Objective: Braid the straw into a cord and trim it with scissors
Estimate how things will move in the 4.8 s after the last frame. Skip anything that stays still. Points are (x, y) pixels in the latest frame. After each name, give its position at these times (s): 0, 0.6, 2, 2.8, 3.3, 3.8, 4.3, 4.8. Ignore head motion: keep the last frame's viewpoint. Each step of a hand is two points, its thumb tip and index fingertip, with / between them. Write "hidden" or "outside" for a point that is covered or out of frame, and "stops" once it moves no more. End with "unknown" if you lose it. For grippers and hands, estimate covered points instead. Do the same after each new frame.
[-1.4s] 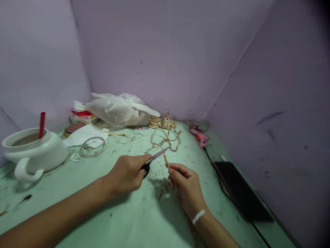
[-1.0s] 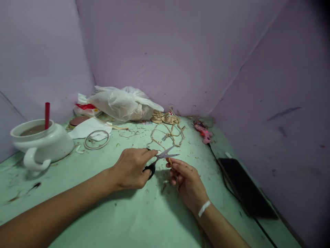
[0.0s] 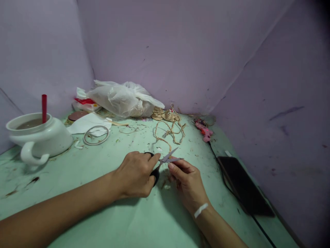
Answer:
black-handled scissors: (160, 162) (161, 166) (160, 160) (160, 160) (160, 163) (135, 139) (158, 160) (157, 160)
left hand: (151, 175)/(160, 156) (151, 177)/(161, 174) (151, 171)/(163, 154) (149, 173)/(159, 156) (146, 172)/(159, 164) (130, 147)/(130, 148) (146, 172)/(157, 159) (145, 169)/(157, 155)
right hand: (168, 164)/(168, 165) (171, 164)/(170, 162) (171, 161)/(171, 156) (168, 162)/(167, 164) (169, 160)/(167, 162) (172, 160)/(170, 153) (172, 162)/(172, 157) (170, 163)/(170, 158)

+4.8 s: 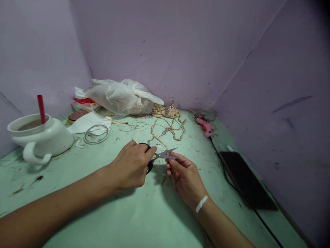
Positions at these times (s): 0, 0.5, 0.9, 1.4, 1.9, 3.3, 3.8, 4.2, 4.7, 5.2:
black-handled scissors: (156, 156) (154, 155) (150, 144) (125, 147) (154, 155) (141, 138) (143, 141) (147, 142) (145, 140) (144, 138)
braided straw cord: (167, 150) (168, 150) (169, 149) (171, 150) (169, 149) (166, 152) (146, 161) (147, 164) (151, 162) (150, 161)
left hand: (145, 166)/(156, 152) (141, 163)/(154, 152) (140, 154)/(149, 151) (117, 150)/(118, 151) (140, 163)/(155, 151) (149, 143)/(146, 138) (151, 148)/(149, 139) (155, 151)/(152, 140) (154, 146)/(150, 136) (151, 144)/(149, 136)
right hand: (168, 159)/(168, 154) (170, 158)/(169, 155) (171, 157)/(170, 152) (172, 157)/(172, 151) (172, 160)/(172, 152) (167, 161)/(167, 155) (145, 194)/(149, 193) (149, 191)/(144, 175) (152, 181)/(151, 172) (146, 194)/(153, 187)

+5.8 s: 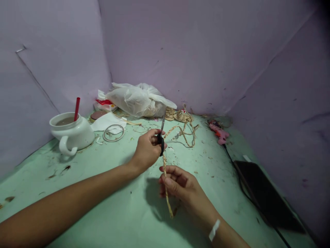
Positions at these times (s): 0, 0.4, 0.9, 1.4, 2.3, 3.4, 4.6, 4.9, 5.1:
black-handled scissors: (161, 136) (159, 135) (167, 156) (166, 156) (159, 140) (161, 144) (163, 141) (165, 141) (167, 150)
braided straw cord: (164, 162) (176, 161) (192, 153) (191, 154) (185, 156) (165, 167) (167, 165) (174, 161) (185, 157)
left hand: (169, 145)/(165, 134) (164, 143)/(162, 137) (154, 163)/(166, 150) (150, 162)/(165, 150) (167, 147)/(163, 143) (170, 153)/(166, 142) (168, 152)/(166, 142) (171, 150)/(168, 144) (161, 161)/(167, 151)
right hand: (166, 178)/(162, 171) (176, 168)/(174, 162) (194, 159)/(193, 153) (192, 159)/(193, 155) (187, 163)/(185, 157) (164, 185)/(162, 171) (169, 173)/(166, 172) (175, 168)/(172, 167) (186, 161)/(184, 158)

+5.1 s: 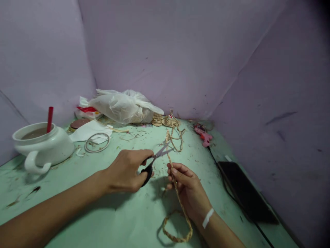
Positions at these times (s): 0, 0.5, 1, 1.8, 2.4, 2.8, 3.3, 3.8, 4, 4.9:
black-handled scissors: (154, 158) (157, 167) (156, 167) (146, 153) (159, 161) (160, 165) (160, 163) (158, 164) (156, 156) (158, 166)
braided straw cord: (171, 165) (171, 167) (171, 167) (156, 174) (161, 175) (175, 170) (174, 169) (174, 169) (174, 167) (174, 171)
left hand: (148, 172)/(153, 160) (146, 177)/(157, 161) (143, 173)/(157, 162) (155, 160)/(152, 151) (165, 175)/(163, 165) (148, 174)/(159, 158) (148, 172)/(158, 156) (145, 170)/(159, 157) (146, 167)/(158, 156) (146, 171)/(160, 157)
right hand: (172, 170)/(171, 166) (173, 170)/(172, 164) (172, 170)/(170, 167) (158, 181)/(158, 178) (159, 185)/(161, 177) (172, 171)/(172, 163) (171, 172)/(169, 165) (172, 173)/(169, 165) (171, 171)/(170, 161) (171, 173)/(171, 177)

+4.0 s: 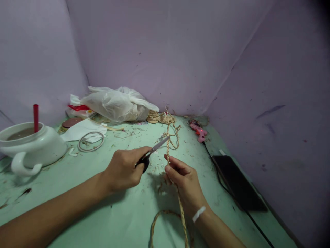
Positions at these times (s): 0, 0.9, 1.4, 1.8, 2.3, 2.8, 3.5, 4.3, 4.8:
black-handled scissors: (150, 153) (153, 162) (150, 154) (143, 151) (138, 142) (130, 128) (132, 138) (143, 145) (151, 150)
braided straw cord: (169, 163) (168, 166) (169, 162) (156, 169) (144, 170) (144, 170) (144, 173) (140, 179) (142, 189)
left hand: (140, 164)/(153, 152) (141, 168)/(154, 154) (139, 164)/(150, 148) (150, 154)/(150, 149) (142, 149)/(145, 142) (136, 138)/(134, 125) (140, 142)/(136, 135) (149, 155)/(146, 144) (150, 161)/(151, 147)
right hand: (165, 166)/(165, 157) (165, 168)/(165, 173) (165, 167)/(166, 159) (153, 179)/(154, 173) (140, 197)/(141, 192) (148, 186)/(144, 182) (145, 191)/(143, 189) (145, 187)/(145, 178) (142, 187)/(154, 176)

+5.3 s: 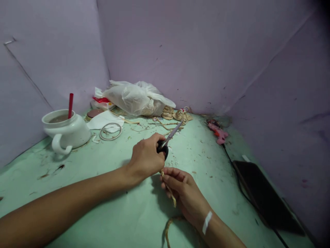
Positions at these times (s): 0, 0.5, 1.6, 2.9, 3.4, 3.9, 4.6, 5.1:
black-handled scissors: (166, 142) (166, 146) (167, 160) (151, 139) (157, 143) (160, 145) (166, 158) (167, 158)
braided straw cord: (163, 175) (183, 158) (180, 162) (166, 164) (160, 168) (172, 166) (184, 162) (184, 162)
left hand: (161, 152)/(165, 142) (167, 158)/(167, 148) (154, 168)/(167, 158) (160, 143)/(156, 138) (166, 152)/(162, 141) (167, 153)/(164, 146) (158, 166)/(168, 152) (156, 165)/(168, 152)
right hand: (162, 176)/(162, 174) (183, 162)/(181, 157) (180, 164)/(181, 162) (167, 174)/(165, 171) (162, 180)/(159, 170) (171, 169)/(172, 169) (182, 161)/(182, 160) (183, 161)/(182, 160)

